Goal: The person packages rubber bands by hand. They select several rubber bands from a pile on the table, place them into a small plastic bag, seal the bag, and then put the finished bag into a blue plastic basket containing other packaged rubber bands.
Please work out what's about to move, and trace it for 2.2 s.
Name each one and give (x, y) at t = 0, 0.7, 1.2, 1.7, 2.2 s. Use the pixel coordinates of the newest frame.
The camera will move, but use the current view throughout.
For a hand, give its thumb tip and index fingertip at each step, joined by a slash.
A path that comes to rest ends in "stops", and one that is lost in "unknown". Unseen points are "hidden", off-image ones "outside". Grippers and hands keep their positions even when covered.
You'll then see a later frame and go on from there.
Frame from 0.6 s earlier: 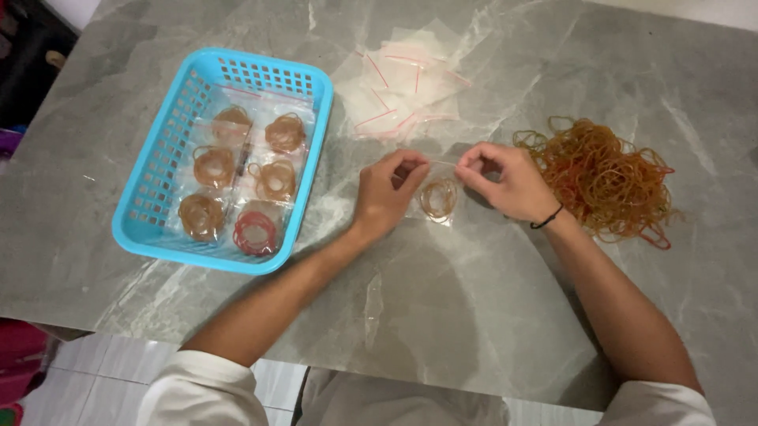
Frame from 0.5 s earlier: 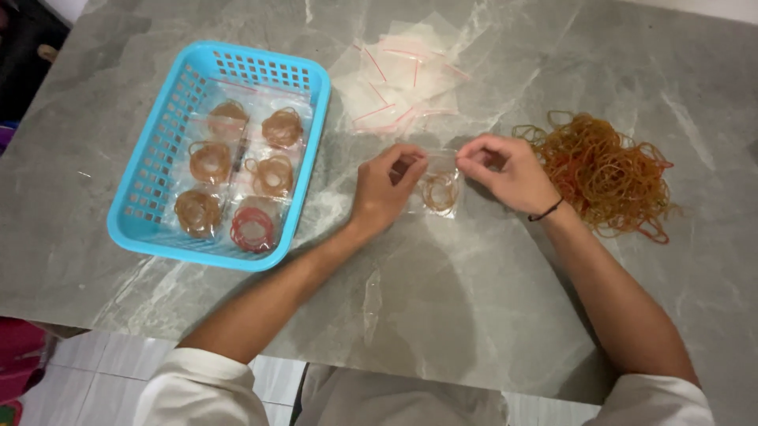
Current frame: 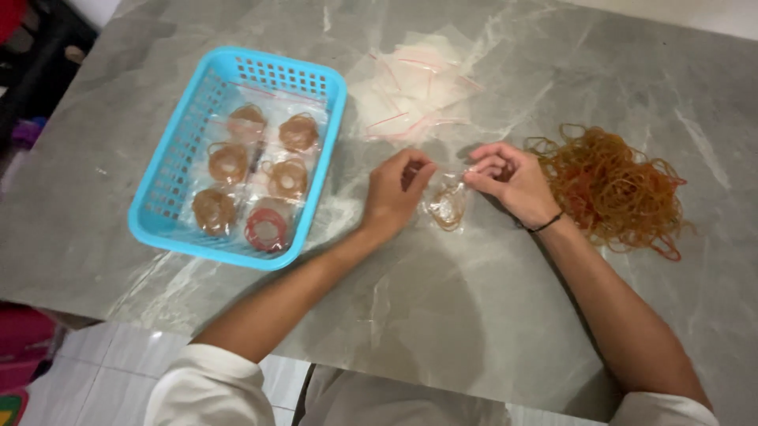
left hand: (433, 165)/(429, 165) (430, 169)/(419, 160) (434, 173)/(422, 160) (438, 175)/(425, 161) (442, 177)/(430, 164)

